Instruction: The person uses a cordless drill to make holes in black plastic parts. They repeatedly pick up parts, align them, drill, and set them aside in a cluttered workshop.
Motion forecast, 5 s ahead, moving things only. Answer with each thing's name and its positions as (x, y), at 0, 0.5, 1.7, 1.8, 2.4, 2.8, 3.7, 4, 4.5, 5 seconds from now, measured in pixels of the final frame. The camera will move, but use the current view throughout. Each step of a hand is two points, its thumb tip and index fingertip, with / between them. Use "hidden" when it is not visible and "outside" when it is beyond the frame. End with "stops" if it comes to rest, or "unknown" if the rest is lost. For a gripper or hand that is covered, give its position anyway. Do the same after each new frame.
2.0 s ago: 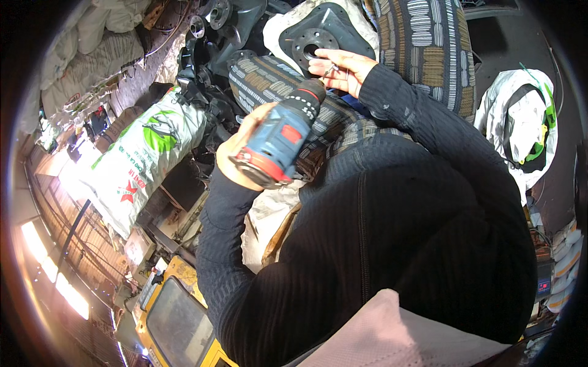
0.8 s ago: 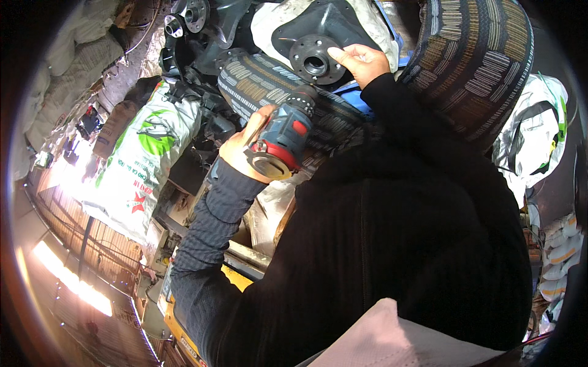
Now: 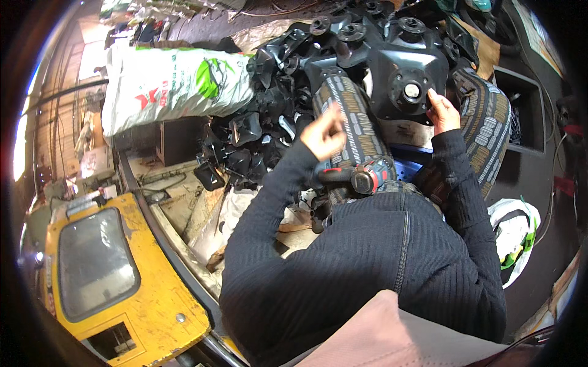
blue and red cordless drill: (360, 175) (360, 175) (360, 175) (360, 175) (360, 175) (360, 175) (355, 174) (334, 139) (359, 137) (357, 145)
black plastic horn with flange: (407, 83) (285, 58) hidden hidden hidden hidden hidden hidden hidden hidden
black plastic horn: hidden hidden (286, 187) (288, 187) (296, 202) (404, 87) (408, 101) stops
round black flange with holes: hidden hidden (556, 111) hidden (464, 47) (472, 81) (406, 101) (411, 98) stops
left hand: (348, 144)/(345, 110) (276, 71)/(276, 71) (328, 211)/(315, 209) (326, 208)/(315, 208) (288, 198)/(289, 202) (391, 79)/(385, 70) (356, 179)/(368, 152) (348, 157)/(354, 132) (377, 154)/(387, 136) (379, 154)/(384, 129)
right hand: (429, 92)/(425, 93) (487, 102)/(475, 84) (546, 100)/(552, 97) (549, 93)/(556, 89) (467, 57)/(480, 49) (478, 93)/(479, 95) (410, 94)/(426, 93) (437, 106)/(427, 99) (432, 113)/(420, 106) (429, 111)/(413, 104)

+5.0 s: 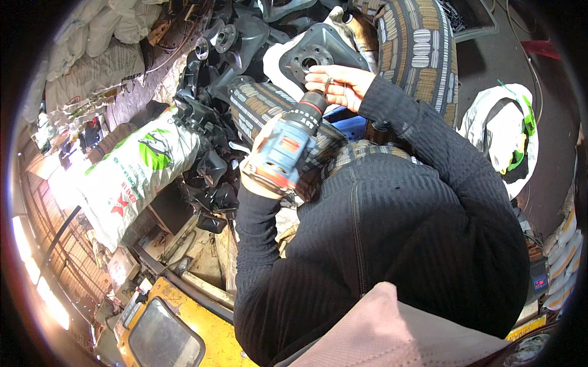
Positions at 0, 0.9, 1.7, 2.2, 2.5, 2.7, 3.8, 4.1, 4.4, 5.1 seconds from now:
blue and red cordless drill: (285, 147) (248, 106) (235, 93) (239, 92) (245, 93) (247, 106) (256, 90) (252, 108) (273, 115) (277, 123)
left hand: (300, 150)/(291, 123) (262, 119)/(259, 96) (255, 107)/(249, 98) (256, 110)/(253, 84) (258, 106)/(255, 87) (250, 123)/(238, 94) (260, 108)/(253, 83) (271, 126)/(267, 103) (294, 122)/(293, 100) (289, 127)/(291, 101)
right hand: (329, 68)/(313, 71) (314, 57)/(327, 63) (301, 53)/(317, 61) (305, 53)/(320, 57) (308, 57)/(322, 59) (309, 60)/(323, 62) (310, 52)/(319, 58) (342, 49)/(327, 49) (335, 53)/(319, 52) (328, 60)/(315, 61)

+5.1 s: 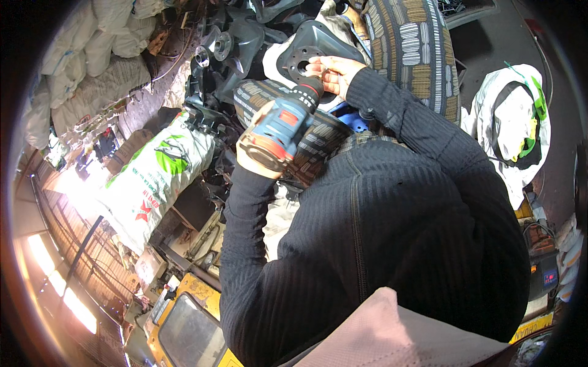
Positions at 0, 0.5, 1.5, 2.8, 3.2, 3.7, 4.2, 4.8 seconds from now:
blue and red cordless drill: (280, 128) (254, 95) (266, 93) (268, 134) (258, 122) (273, 119) (279, 116) (264, 139)
left hand: (289, 136)/(289, 110) (267, 115)/(260, 95) (270, 100)/(271, 78) (282, 153)/(281, 132) (276, 145)/(264, 121) (277, 136)/(273, 117) (286, 132)/(280, 108) (280, 157)/(270, 133)
right hand: (324, 59)/(312, 61) (315, 57)/(322, 58) (317, 60)/(320, 63) (330, 97)/(305, 62) (326, 64)/(326, 49) (326, 66)/(327, 55) (326, 66)/(329, 61) (438, 70)/(434, 64)

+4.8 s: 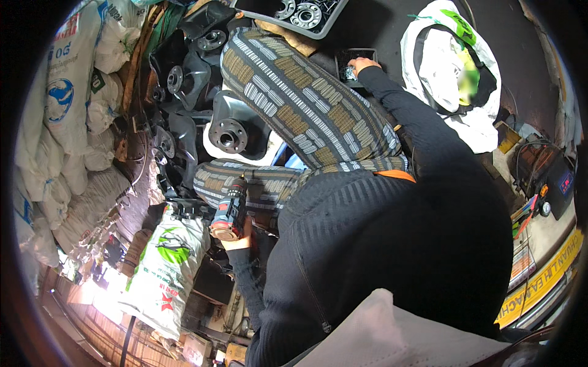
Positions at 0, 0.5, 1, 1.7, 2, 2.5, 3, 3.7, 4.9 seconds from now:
blue and red cordless drill: (231, 211) (232, 219) (238, 219) (230, 216) (217, 184) (230, 182) (233, 190) (281, 202) (281, 204)
black plastic horn: (237, 127) (237, 127) (237, 127) (237, 127) (239, 117) (241, 121) (244, 123) (246, 110) hidden
round black flange with holes: (228, 137) (228, 137) (228, 137) (228, 137) (235, 133) (237, 139) (242, 146) (244, 113) hidden
left hand: (249, 220)/(233, 204) (250, 222)/(234, 215) (246, 230)/(236, 217) (247, 225)/(237, 216) (235, 197)/(217, 183) (234, 195)/(222, 178) (234, 189)/(230, 172) (279, 216)/(263, 192) (201, 181)/(204, 179)
right hand: (353, 68)/(347, 64) (346, 59)/(347, 57) (272, 141)/(261, 142) (259, 136)/(258, 132) (248, 118)/(245, 114) (247, 122)/(243, 126) (252, 119)/(246, 127) (245, 113)/(247, 106) outside

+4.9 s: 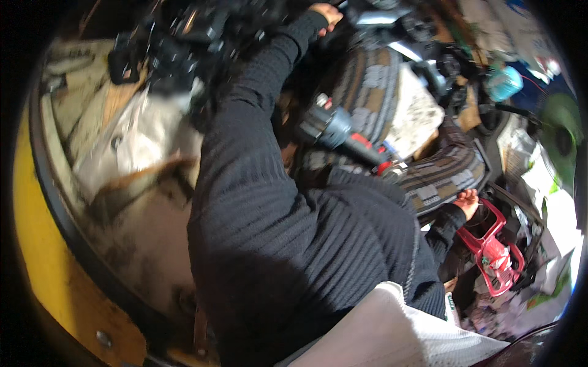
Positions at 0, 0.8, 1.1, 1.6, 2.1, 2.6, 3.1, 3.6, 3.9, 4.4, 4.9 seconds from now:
black plastic horn: hidden hidden hidden (431, 93) (417, 117) stops
round black flange with holes: hidden hidden hidden hidden (454, 157) (496, 165) (421, 115) stops
left hand: (332, 19)/(329, 21) (269, 130)/(262, 126) (233, 100)/(228, 98) (410, 76)/(406, 70) (396, 115)/(402, 108) (424, 100)/(418, 98) (404, 98)/(402, 87) (398, 78)/(398, 64) (382, 74)/(386, 59) (381, 74)/(385, 60) (385, 72)/(388, 59)
right hand: (474, 195)/(473, 192) (477, 193)/(477, 186) (458, 198)/(455, 198) (443, 155)/(449, 156) (437, 156)/(442, 158) (485, 175)/(491, 172) (453, 196)/(454, 193) (392, 182)/(401, 178) (386, 180)/(395, 178) (388, 177)/(393, 177) (397, 184)/(401, 183)

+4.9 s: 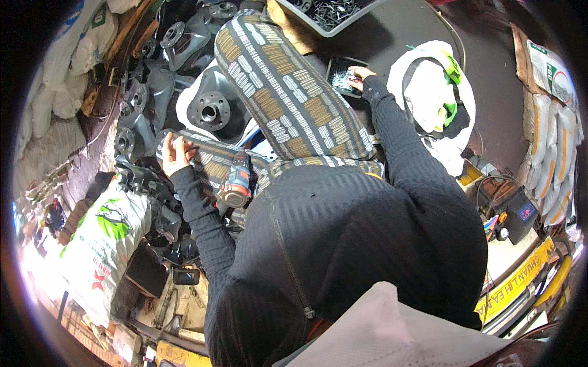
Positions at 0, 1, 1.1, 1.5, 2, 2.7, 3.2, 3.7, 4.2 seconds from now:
left hand: (181, 141)/(171, 133) (184, 125)/(177, 114) (192, 120)/(184, 108) (293, 91)/(284, 75) (253, 133)/(252, 125) (188, 156)/(185, 153) (197, 121)/(192, 114) stops
right hand: (346, 78)/(348, 72) (364, 61)/(358, 62) (367, 58)/(362, 57) (308, 39)/(306, 43) (232, 101)/(213, 107) (226, 82)/(236, 81) (215, 93)/(225, 98) (214, 99)/(224, 99) (213, 105)/(224, 105)

